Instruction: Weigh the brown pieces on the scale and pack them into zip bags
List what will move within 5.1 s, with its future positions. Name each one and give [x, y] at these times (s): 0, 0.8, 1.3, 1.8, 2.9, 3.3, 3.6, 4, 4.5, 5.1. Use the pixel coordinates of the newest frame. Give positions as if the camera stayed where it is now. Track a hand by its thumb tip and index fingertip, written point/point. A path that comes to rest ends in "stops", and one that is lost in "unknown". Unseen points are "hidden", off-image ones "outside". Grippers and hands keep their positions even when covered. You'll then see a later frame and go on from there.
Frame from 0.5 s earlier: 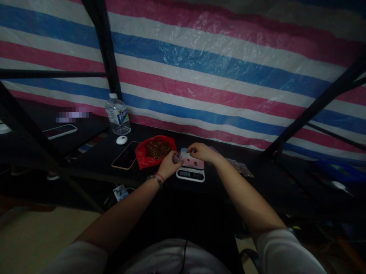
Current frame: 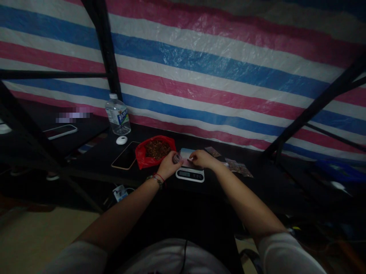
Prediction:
clear zip bag: [178, 158] [177, 158] [181, 164] [194, 171] [200, 173] [198, 172] [199, 171] [199, 173] [198, 177] [196, 178]
left hand: [182, 161]/[179, 156] [183, 162]/[180, 156] [184, 168]/[184, 160] [196, 178]/[194, 157] [192, 168]/[190, 170] [190, 164]/[188, 164] [190, 165]/[188, 165] [191, 167]/[189, 169] [193, 170]/[192, 172] [192, 172]/[192, 174]
right hand: [193, 162]/[190, 160] [189, 158]/[184, 156] [183, 164]/[179, 163] [199, 167]/[195, 167] [200, 168]/[201, 168] [200, 167]/[200, 167] [201, 165]/[202, 166] [200, 167]/[199, 167] [197, 170]/[195, 171] [196, 172]/[195, 174]

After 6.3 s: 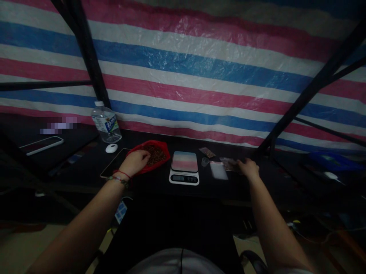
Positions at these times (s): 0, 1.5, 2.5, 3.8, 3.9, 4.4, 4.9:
small clear plastic cup: [205, 161] [155, 155] [152, 158] stops
left hand: [151, 155]/[151, 157] [154, 163]/[152, 159] [150, 157]/[156, 151] [150, 159]/[153, 157] [150, 157]/[153, 155] [149, 154]/[152, 150] [151, 159]/[154, 155]
right hand: [238, 159]/[243, 159] [160, 158]/[157, 157] [151, 165]/[147, 158] stops

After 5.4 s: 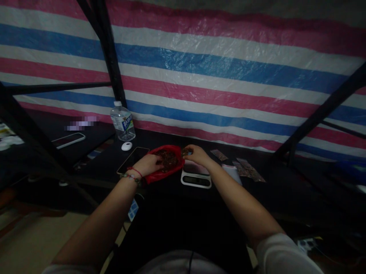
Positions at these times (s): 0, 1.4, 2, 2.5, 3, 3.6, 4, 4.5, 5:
small clear plastic cup: [188, 154] [199, 158] stops
handful of brown pieces: hidden hidden hidden hidden hidden [172, 155] [197, 165] stops
left hand: [163, 166]/[164, 165] [173, 153]/[167, 150] [176, 151]/[171, 152] [178, 157]/[175, 154] [172, 159]/[174, 158] [173, 158]/[176, 158] [199, 168]/[199, 169] [197, 167]/[200, 166] unknown
right hand: [184, 158]/[183, 152] [215, 159]/[212, 156] stops

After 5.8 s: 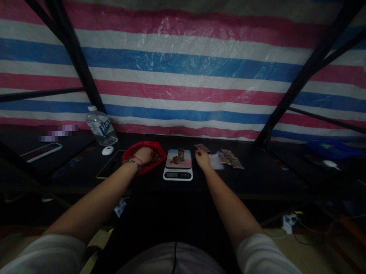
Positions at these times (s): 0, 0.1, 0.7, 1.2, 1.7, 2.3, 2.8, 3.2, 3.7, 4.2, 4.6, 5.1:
small clear plastic cup: [181, 154] [181, 154] [181, 154] [181, 154] [181, 154] [181, 154] [181, 154] [181, 154] [181, 154] [181, 153] [178, 158] [172, 158]
clear zip bag: hidden [216, 161] [209, 159] [192, 164] [179, 170] [176, 177] [177, 174] [173, 178] [172, 183] [165, 169] [161, 164] [161, 164]
left hand: [152, 156]/[152, 159] [151, 154]/[151, 157] [159, 154]/[160, 156] [170, 167]/[173, 161] [176, 173]/[175, 176] [177, 176]/[176, 180] [176, 178]/[174, 183] [181, 186]/[180, 173] [177, 191]/[180, 175] [170, 174]/[170, 162] [167, 167]/[165, 159] [167, 168]/[166, 157]
right hand: [197, 154]/[195, 153] [197, 153]/[195, 152] [208, 161]/[208, 162] [194, 156]/[193, 160] [185, 169]/[183, 165] [178, 176]/[174, 180] [185, 176]/[180, 174] [180, 181]/[173, 178] [176, 184]/[171, 184] [182, 156]/[186, 147] [177, 156]/[178, 148] [170, 164]/[170, 153]

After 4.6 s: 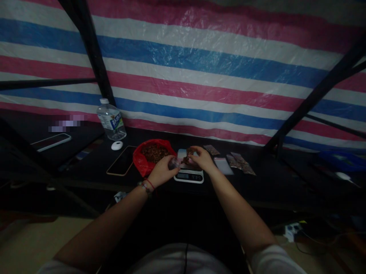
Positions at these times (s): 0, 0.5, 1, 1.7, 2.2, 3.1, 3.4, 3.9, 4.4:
small clear plastic cup: [189, 158] [185, 158] [185, 159] [185, 159] [183, 157] [202, 158] [208, 158] stops
right hand: [189, 156]/[190, 148] [183, 165]/[183, 154] [182, 166]/[179, 156] [181, 164]/[178, 156] [182, 161]/[177, 152] [192, 159]/[192, 161] [174, 168]/[180, 170] [181, 167]/[181, 167] [177, 164]/[175, 168]

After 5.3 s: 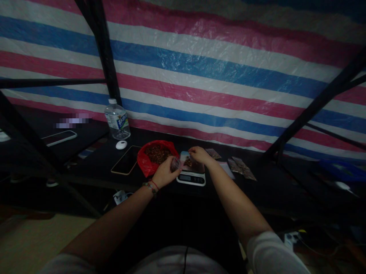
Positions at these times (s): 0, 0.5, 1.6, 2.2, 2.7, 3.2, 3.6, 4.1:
handful of brown pieces: [188, 163] [189, 163] [188, 161] [181, 158] [174, 162] hidden hidden hidden
right hand: [190, 152]/[187, 153] [188, 156]/[186, 158] [190, 162]/[185, 162] [185, 158]/[180, 158] [177, 163]/[173, 163] [186, 153]/[182, 153] [196, 164]/[193, 160] [194, 159]/[190, 159]

